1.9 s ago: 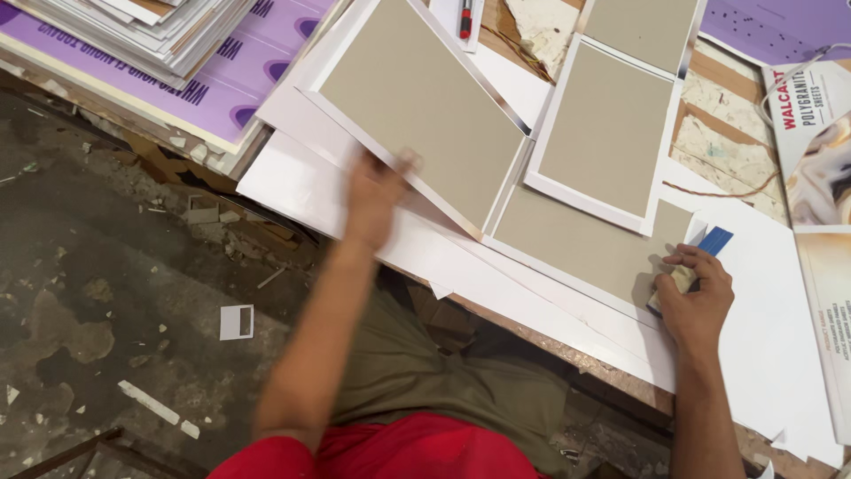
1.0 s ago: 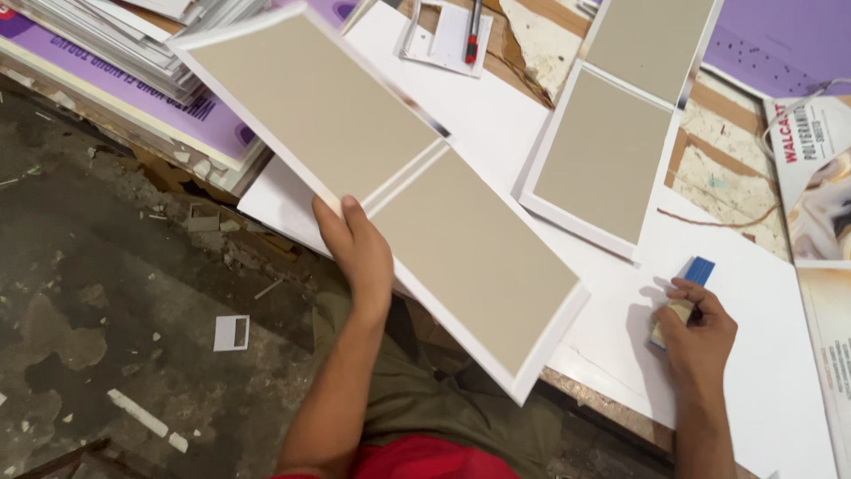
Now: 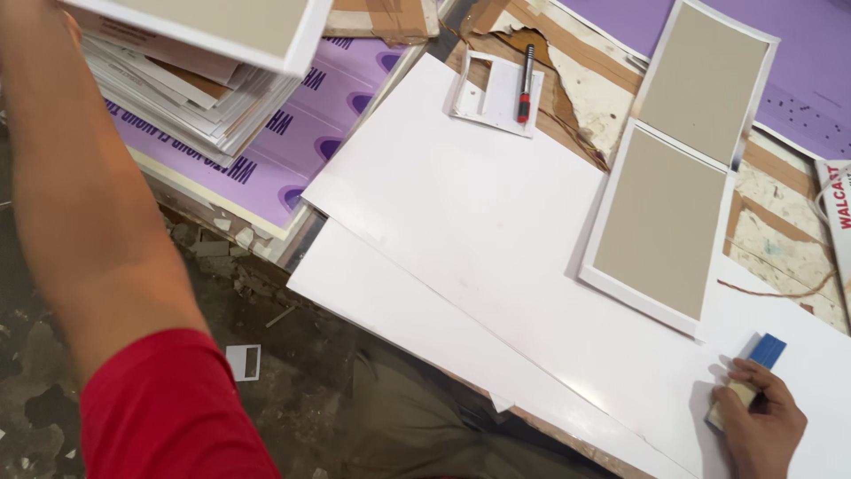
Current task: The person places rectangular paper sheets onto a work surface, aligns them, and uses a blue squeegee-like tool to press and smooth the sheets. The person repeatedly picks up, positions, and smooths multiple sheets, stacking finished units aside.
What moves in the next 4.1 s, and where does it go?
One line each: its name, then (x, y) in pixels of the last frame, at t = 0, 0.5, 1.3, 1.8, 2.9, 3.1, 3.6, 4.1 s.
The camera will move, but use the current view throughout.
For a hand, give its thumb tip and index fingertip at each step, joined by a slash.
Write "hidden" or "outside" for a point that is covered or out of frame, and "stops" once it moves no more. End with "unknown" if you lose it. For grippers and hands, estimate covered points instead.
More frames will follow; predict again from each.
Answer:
grey two-panel cover board with white edges: (213, 20) (215, 21) (217, 9) outside hidden hidden hidden hidden
grey two-panel cover board with white edges: (682, 146) (682, 146) (682, 146) (682, 146) (683, 164) (697, 175) (640, 334) (552, 274)
blue-tipped squeegee tool: (746, 382) (744, 382) (759, 382) (752, 388) (598, 251) (625, 290) (539, 179) (411, 214)
right hand: (720, 388)/(732, 374) (720, 391)/(729, 383) (734, 392)/(746, 378) (732, 392)/(743, 385) (722, 272)/(733, 286) (797, 304)/(784, 310) (782, 437)/(800, 426) (694, 343)/(712, 321)

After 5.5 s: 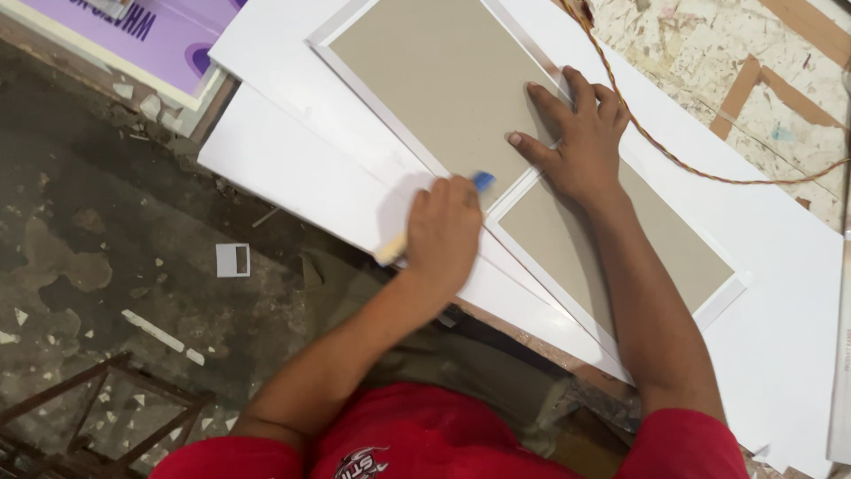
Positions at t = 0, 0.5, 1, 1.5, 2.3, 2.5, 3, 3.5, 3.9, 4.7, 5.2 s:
grey two-panel cover board with white edges: (519, 193) (542, 220) (575, 211) (572, 209) (573, 220) stops
blue-tipped squeegee tool: (433, 220) (408, 234) (324, 57) (305, 135) (471, 171) (577, 160) (441, 125) (375, 90) (390, 105) (543, 168) (481, 128)
left hand: (463, 209)/(464, 193) (431, 230)/(446, 198) (352, 67)/(375, 62) (334, 155)/(357, 144) (487, 169)/(488, 137) (578, 151)/(577, 123) (447, 102)/(439, 72) (372, 77)/(357, 48) (396, 76)/(382, 71) (544, 153)/(545, 133) (495, 112)/(477, 79)
right hand: (511, 143)/(533, 92) (523, 193)/(533, 133) (432, 150)/(437, 89) (421, 123)/(421, 78) (581, 149)/(592, 126) (613, 159)/(614, 143) (597, 161)/(606, 149) (597, 161)/(601, 143) (595, 161)/(597, 141) (615, 158)/(616, 145) (629, 157)/(634, 138)

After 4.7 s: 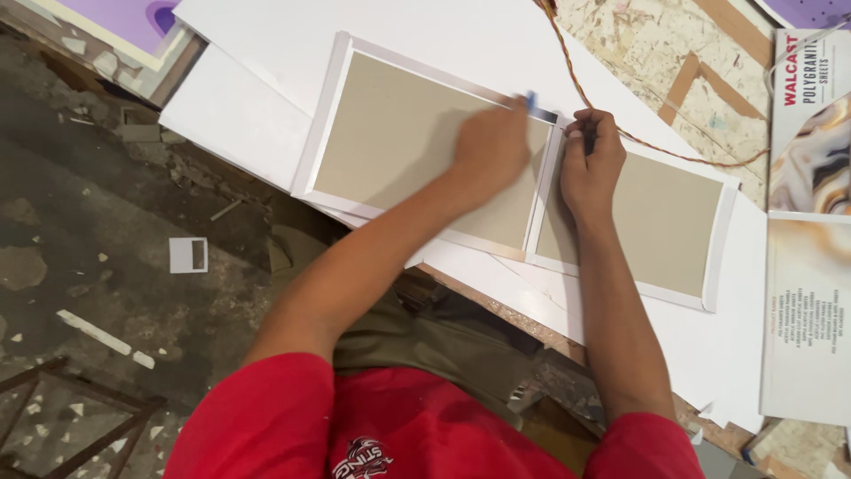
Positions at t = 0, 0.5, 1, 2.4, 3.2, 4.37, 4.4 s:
grey two-panel cover board with white edges: (543, 189) (544, 193) (535, 195) (462, 100) (435, 120) (422, 85) (421, 83)
blue-tipped squeegee tool: (512, 144) (451, 104) (495, 186) (389, 194) (549, 343) (593, 208) (595, 208)
left hand: (512, 128)/(513, 109) (465, 88)/(446, 55) (512, 163)/(499, 164) (401, 182)/(403, 175) (566, 345)/(559, 336) (608, 213)/(608, 211) (608, 213)/(607, 210)
right hand: (580, 133)/(580, 119) (592, 131)/(597, 112) (579, 133)/(585, 120) (572, 177)/(618, 140) (572, 185)/(622, 160) (624, 207)/(629, 197) (623, 208)/(629, 198)

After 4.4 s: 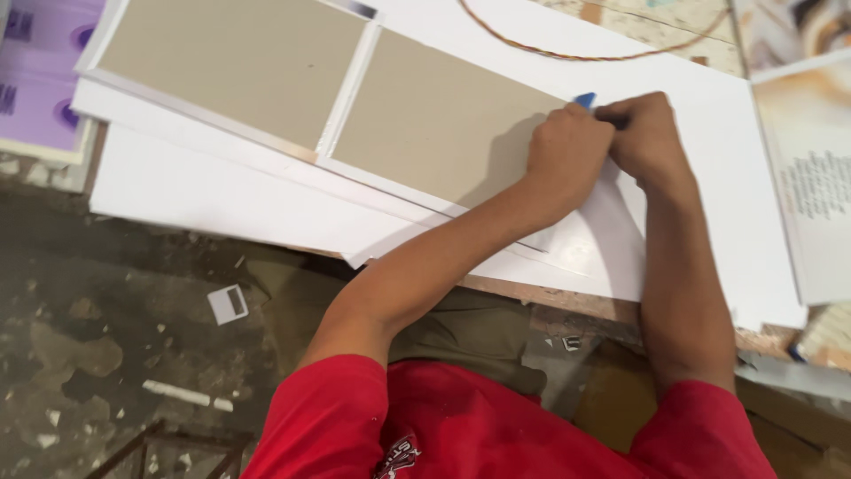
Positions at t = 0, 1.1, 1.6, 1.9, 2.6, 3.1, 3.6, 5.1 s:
grey two-panel cover board with white edges: (348, 88) (365, 89) (364, 87) (370, 92) (364, 91) (362, 86) (348, 100) (351, 93)
blue-tipped squeegee tool: (561, 141) (587, 72) (592, 79) (593, 95) (559, 194) (527, 239) (495, 240) (448, 80)
left hand: (576, 141)/(575, 139) (582, 91)/(591, 83) (574, 94)/(592, 84) (589, 118)/(591, 112) (563, 220)/(560, 218) (525, 275)/(526, 267) (501, 231)/(490, 213) (449, 62)/(449, 58)
right hand: (590, 130)/(593, 118) (561, 210)/(597, 204) (651, 96)/(657, 111) (609, 99)/(629, 106) (597, 103)/(619, 110) (601, 99)/(615, 106) (603, 101)/(623, 101) (590, 120)/(603, 99)

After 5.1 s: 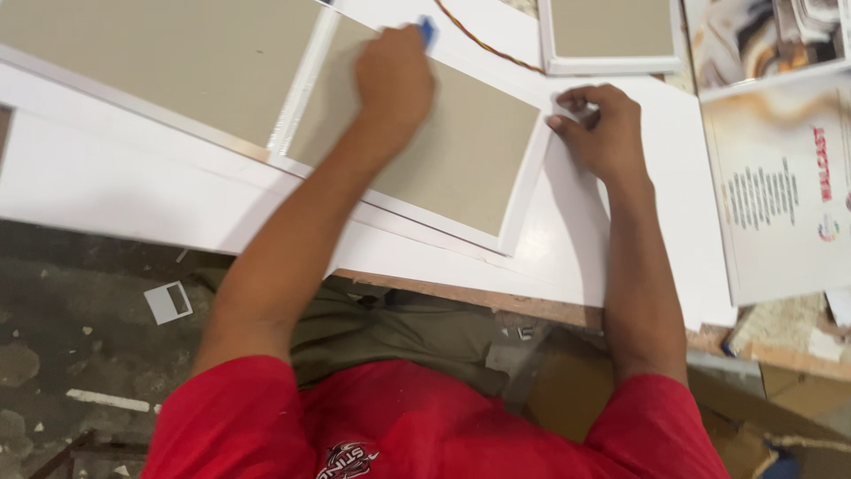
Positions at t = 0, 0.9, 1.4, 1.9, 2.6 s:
grey two-panel cover board with white edges: (303, 82) (316, 113) (378, 96) (384, 48) outside
blue-tipped squeegee tool: (406, 75) (154, 124) (148, 131) (139, 138) (139, 138)
left hand: (410, 54)/(411, 50) (119, 78)/(64, 65) (141, 81)/(118, 78) (259, 69)/(247, 47) (84, 31)/outside
right hand: (552, 120)/(565, 99) (584, 131)/(578, 110) (683, 118)/(675, 101) (674, 110)/(664, 97) (575, 151)/(596, 127)

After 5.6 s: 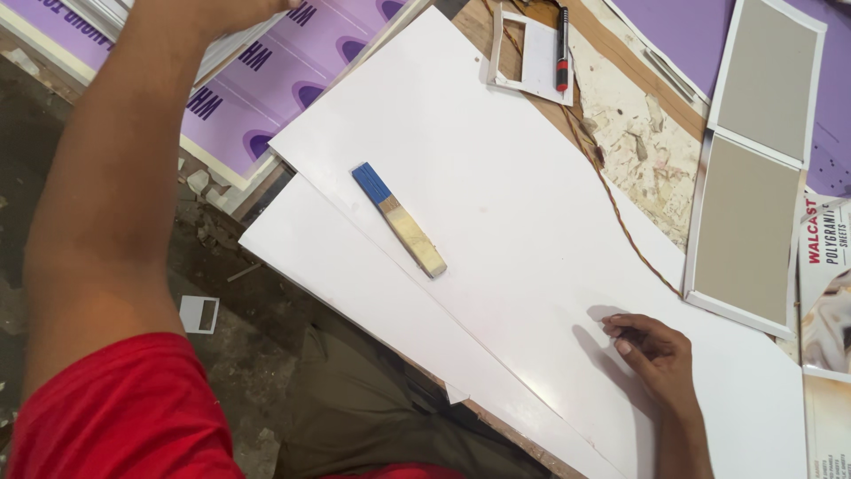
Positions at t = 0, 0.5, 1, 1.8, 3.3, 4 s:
grey two-panel cover board with white edges: (757, 149) (757, 149) (757, 149) (757, 149) (666, 256) (599, 260)
right hand: (620, 341)/(616, 322) (623, 340)/(620, 320) (623, 339)/(621, 322) (680, 318)/(686, 315) outside (782, 336)/(832, 334)

